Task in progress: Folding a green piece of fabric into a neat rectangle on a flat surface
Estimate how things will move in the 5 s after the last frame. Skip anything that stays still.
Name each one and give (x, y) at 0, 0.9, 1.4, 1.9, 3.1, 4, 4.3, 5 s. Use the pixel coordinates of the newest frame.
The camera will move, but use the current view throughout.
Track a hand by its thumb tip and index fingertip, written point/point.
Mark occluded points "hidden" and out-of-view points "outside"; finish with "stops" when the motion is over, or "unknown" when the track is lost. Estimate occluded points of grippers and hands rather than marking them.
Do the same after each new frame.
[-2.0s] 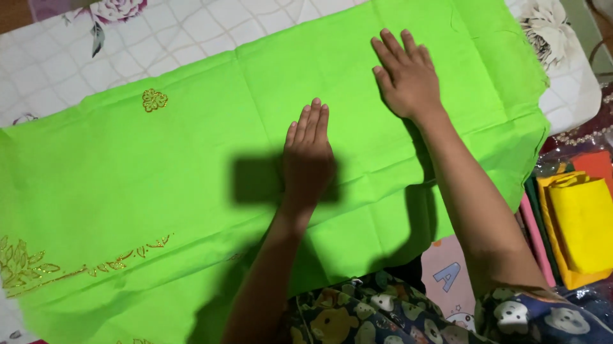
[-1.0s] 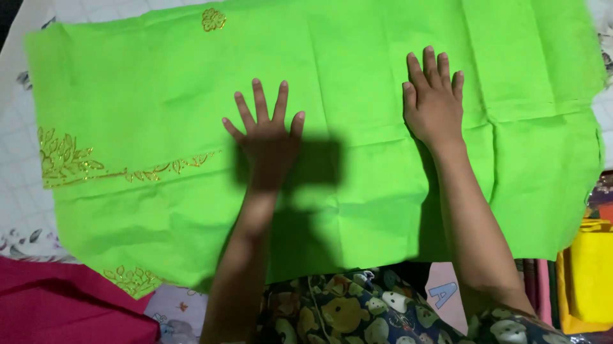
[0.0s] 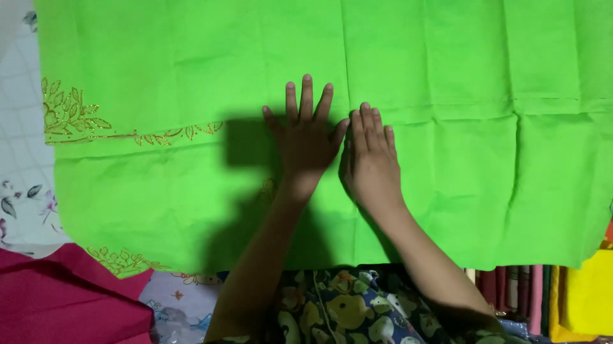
bright green fabric with gold embroidery: (340, 105) (341, 109) (335, 118) (334, 117) (298, 133) (250, 174) (239, 150) (258, 107)
left hand: (347, 122)/(332, 86) (317, 107)/(317, 104) (319, 238)/(312, 252) (281, 236)/(292, 235) (234, 233)/(217, 230) (152, 217)/(111, 204) (41, 188)/outside (44, 155)/(45, 160)
right hand: (347, 139)/(352, 107) (360, 109)/(357, 103) (357, 115)/(354, 112) (336, 136)/(334, 120) (301, 214)/(286, 205) (195, 238)/(138, 227) (141, 188)/(87, 185) outside

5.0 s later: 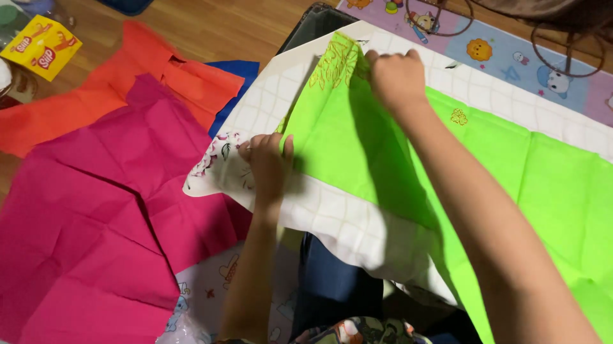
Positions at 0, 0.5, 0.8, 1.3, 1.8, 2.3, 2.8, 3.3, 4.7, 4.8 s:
bright green fabric with gold embroidery: (469, 191) (453, 178) (455, 180) (456, 172) (468, 179) (472, 180) (470, 173) (475, 180) (489, 180) (486, 183)
left hand: (291, 140)/(284, 142) (313, 159)/(313, 143) (332, 165)/(297, 131) (338, 172)/(300, 131) (341, 168)/(303, 131) (402, 183)/(382, 138) (409, 180)/(384, 135) (410, 184)/(381, 133) (443, 194)/(457, 161) (442, 198)/(458, 169)
right hand: (374, 69)/(377, 66) (312, 133)/(294, 108) (311, 135)/(299, 112) (302, 128)/(293, 106) (354, 116)/(352, 84) (424, 131)/(421, 122) (429, 96)/(431, 87) (397, 120)/(388, 99) (465, 189)/(472, 170) (476, 187)/(473, 170)

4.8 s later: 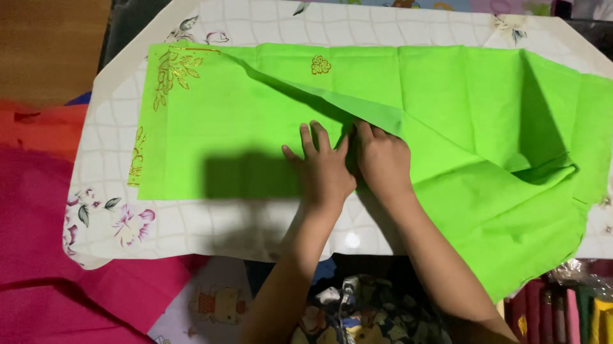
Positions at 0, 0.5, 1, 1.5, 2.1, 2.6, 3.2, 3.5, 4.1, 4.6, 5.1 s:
bright green fabric with gold embroidery: (378, 134) (386, 136) (375, 127) (377, 129) (379, 125) (373, 127) (375, 128) (369, 123) (369, 125) (381, 119) (396, 106)
left hand: (348, 164)/(351, 130) (360, 153)/(358, 121) (361, 154)/(373, 119) (368, 143)/(361, 111) (373, 136)/(359, 98) (369, 127)/(360, 97) (423, 156)/(411, 119) (416, 160)/(410, 128) (419, 155)/(416, 114) (451, 148)/(452, 129) (422, 115)/(436, 122)
right hand: (371, 142)/(362, 126) (387, 163)/(387, 137) (430, 96)/(423, 84) (332, 118)/(329, 92) (361, 97)/(365, 70) (393, 118)/(404, 95) (463, 158)/(458, 149) (457, 125)/(456, 115) (427, 97)/(424, 83) (477, 133)/(482, 127) (584, 154)/(585, 145)

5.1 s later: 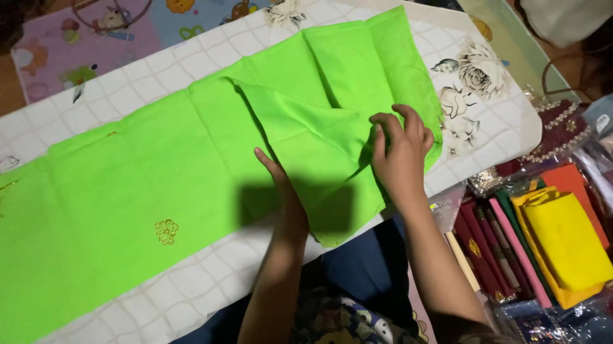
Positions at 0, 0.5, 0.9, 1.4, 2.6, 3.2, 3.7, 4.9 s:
bright green fabric with gold embroidery: (220, 162) (222, 167) (223, 167) (225, 160) (207, 180) (222, 194) (233, 199) (218, 195)
left hand: (254, 152)/(281, 142) (300, 144)/(300, 141) (326, 152)/(310, 147) (332, 169)/(311, 160) (357, 173)/(355, 172) (324, 185)/(310, 154) (283, 186)/(265, 163) (291, 172)/(270, 146)
right hand: (374, 128)/(371, 120) (407, 122)/(427, 123) (439, 64)/(450, 74) (302, 180)/(295, 138) (408, 76)/(391, 72) (406, 38)/(407, 12) (269, 182)/(252, 159) (292, 121)/(287, 96)

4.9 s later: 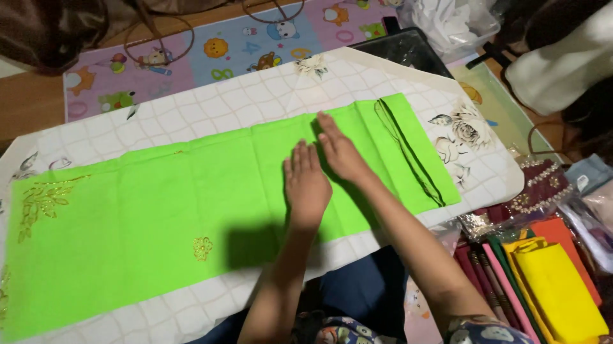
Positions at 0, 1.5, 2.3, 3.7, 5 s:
bright green fabric with gold embroidery: (239, 201) (239, 201) (239, 201) (252, 172) (245, 170)
left hand: (317, 177)/(302, 151) (356, 152)/(347, 126) (379, 147)/(381, 121) (392, 143)/(386, 121) (390, 173)/(370, 142)
right hand: (328, 132)/(327, 111) (405, 107)/(407, 90) (390, 113)/(394, 94) (447, 166)/(487, 152) (414, 189)/(413, 165)

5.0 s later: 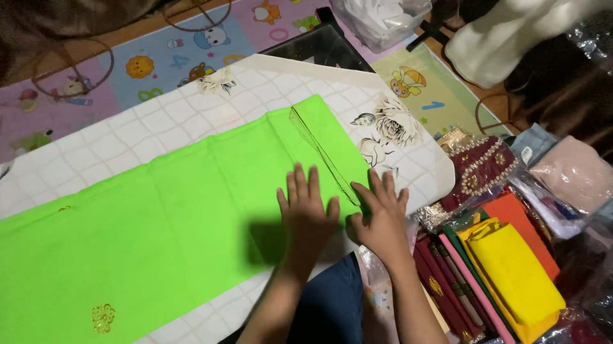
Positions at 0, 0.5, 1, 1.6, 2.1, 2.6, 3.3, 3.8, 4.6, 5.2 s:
bright green fabric with gold embroidery: (177, 225) (174, 233) (154, 246) (122, 269) (127, 268) (127, 270) (120, 273) (120, 273) (120, 281) (118, 291)
left hand: (331, 196)/(304, 167) (328, 225)/(327, 196) (321, 213)/(327, 196) (321, 215)/(270, 198) (307, 245)/(309, 225) (319, 243)/(319, 213) (329, 243)/(328, 216) (331, 241)/(327, 218) (335, 245)/(331, 223) (307, 261)/(287, 224)
right hand: (358, 208)/(351, 184) (354, 222)/(351, 185) (335, 208)/(327, 184) (323, 203)/(311, 217) (305, 122)/(269, 142) (290, 143)/(293, 151) (264, 189)/(239, 185) (248, 157)/(234, 129) (308, 168)/(317, 164) (303, 167)/(306, 155)

